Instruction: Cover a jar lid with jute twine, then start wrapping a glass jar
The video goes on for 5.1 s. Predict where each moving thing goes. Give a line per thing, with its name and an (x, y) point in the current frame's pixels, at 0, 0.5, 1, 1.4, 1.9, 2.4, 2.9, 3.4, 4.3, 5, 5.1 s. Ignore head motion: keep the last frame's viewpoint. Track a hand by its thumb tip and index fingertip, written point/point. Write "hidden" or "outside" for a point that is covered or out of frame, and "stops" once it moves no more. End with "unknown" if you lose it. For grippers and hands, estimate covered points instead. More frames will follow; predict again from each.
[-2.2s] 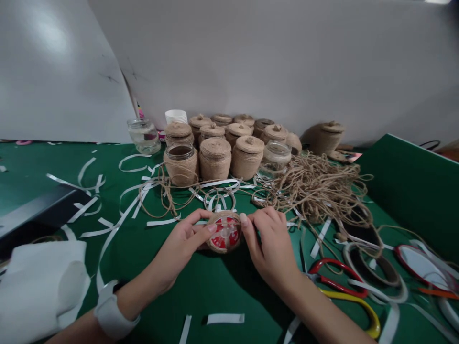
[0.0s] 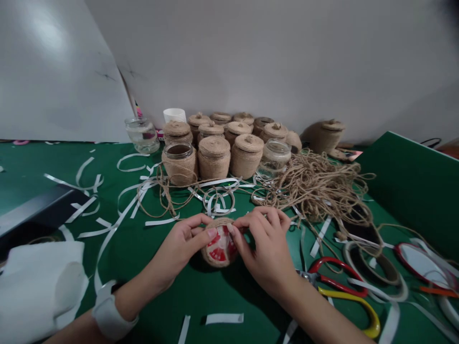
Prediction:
red and white jar lid with twine rim: (219, 244) (217, 243) (218, 231) (217, 232) (221, 243) (221, 241) (215, 231) (219, 233) (223, 243) (222, 230) (222, 232)
left hand: (221, 229)/(220, 232) (219, 224)/(217, 230) (216, 221)/(217, 218) (217, 221)/(218, 221) (219, 223)/(223, 224) (220, 228)/(221, 221) (211, 215)/(213, 214) (218, 222)/(219, 213) (223, 228)/(223, 222) (219, 222)/(218, 215) (220, 222)/(220, 217)

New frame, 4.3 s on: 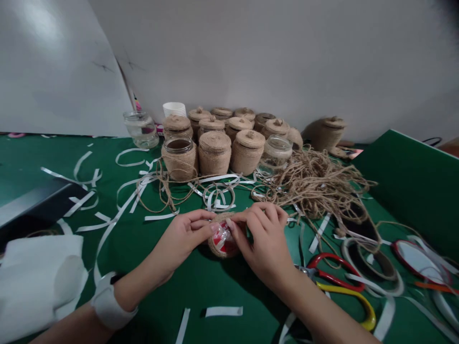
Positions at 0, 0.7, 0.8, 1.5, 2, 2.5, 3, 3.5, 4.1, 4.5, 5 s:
red and white jar lid with twine rim: (223, 238) (222, 226) (222, 227) (220, 238) (222, 240) (222, 225) (224, 235) stops
left hand: (223, 223)/(223, 218) (219, 218)/(218, 211) (220, 217)/(220, 212) (221, 221)/(216, 226) (224, 225)/(223, 229) (220, 217)/(220, 216) (222, 218)/(223, 221) stops

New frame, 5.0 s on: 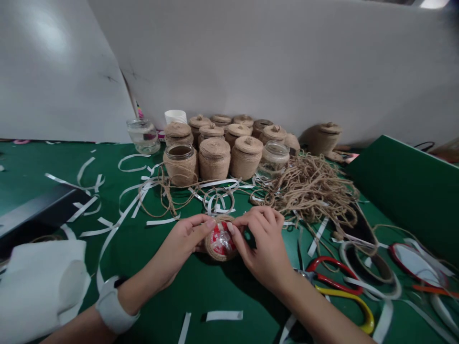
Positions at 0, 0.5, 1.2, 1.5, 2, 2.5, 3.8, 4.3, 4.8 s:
red and white jar lid with twine rim: (222, 240) (220, 239) (220, 244) (219, 236) (219, 237) (220, 235) (198, 200) (209, 208) (211, 210)
smartphone in pink case: (357, 231) (357, 231) (357, 231) (357, 231) (357, 231) (357, 231) (357, 217) (353, 214) (434, 205)
loose jute twine: (313, 188) (313, 184) (317, 181) (316, 179) (316, 178) (316, 178) (307, 180) stops
left hand: (221, 222)/(223, 227) (223, 229)/(219, 227) (222, 227)/(221, 225) (219, 220)/(217, 227) (220, 223)/(217, 222) (223, 218)/(217, 223) (202, 188)/(203, 188) (210, 196)/(210, 195) (211, 196)/(212, 195)
right hand: (233, 225)/(233, 228) (231, 225)/(232, 227) (228, 226)/(229, 227) (232, 222)/(232, 219) (233, 226)/(232, 227) (231, 221)/(229, 222) (361, 200)/(352, 208) (334, 203)/(342, 203) (436, 198)/(443, 204)

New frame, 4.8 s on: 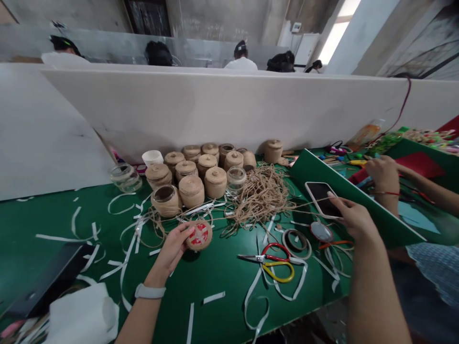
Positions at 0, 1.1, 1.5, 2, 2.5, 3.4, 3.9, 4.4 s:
smartphone in pink case: (324, 200) (328, 191) (320, 193) (318, 199) (312, 204) (310, 207) stops
left hand: (197, 227)/(198, 222) (195, 229)/(197, 227) (192, 231)/(191, 219) (193, 230)/(193, 221) (192, 229)/(191, 222) (194, 229)/(194, 224) (195, 235)/(194, 232) (194, 232)/(192, 230)
right hand: (324, 196)/(330, 197) (353, 188)/(325, 179) (316, 204)/(318, 189) (323, 208)/(321, 192) (307, 204)/(314, 201) (313, 205)/(315, 203) unknown

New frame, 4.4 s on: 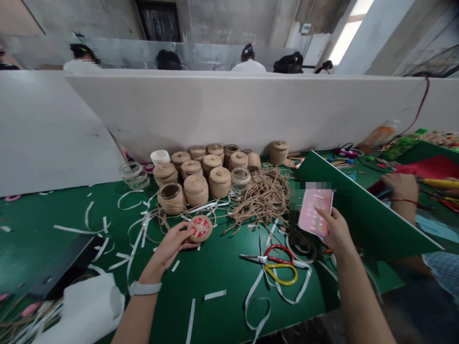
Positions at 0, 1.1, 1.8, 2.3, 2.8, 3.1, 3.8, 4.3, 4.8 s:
right hand: (315, 207)/(320, 207) (316, 208)/(320, 207) (316, 204)/(317, 207) (313, 209)/(317, 207) (310, 211)/(316, 208) (313, 207)/(315, 207) (319, 205)/(315, 203) (329, 205)/(317, 208) (325, 200)/(314, 198)

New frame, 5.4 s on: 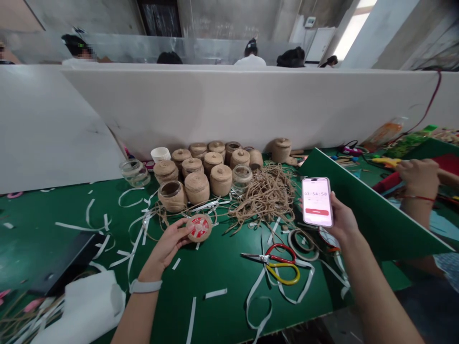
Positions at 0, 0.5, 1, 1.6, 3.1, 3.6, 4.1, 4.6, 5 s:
red and white jar lid with twine rim: (199, 227) (201, 229) (202, 229) (206, 233) (208, 229) (208, 230) (207, 237) stops
smartphone in pink case: (316, 202) (317, 209) (313, 212) (308, 215) stops
left hand: (195, 225)/(195, 222) (197, 225)/(198, 222) (198, 224)/(199, 222) (202, 233)/(205, 224) (206, 238)/(206, 214) (207, 235)/(208, 218) (207, 235)/(210, 225) (206, 232)/(209, 222) (205, 231)/(206, 225)
right hand: (328, 192)/(312, 191) (325, 198)/(311, 203) unknown

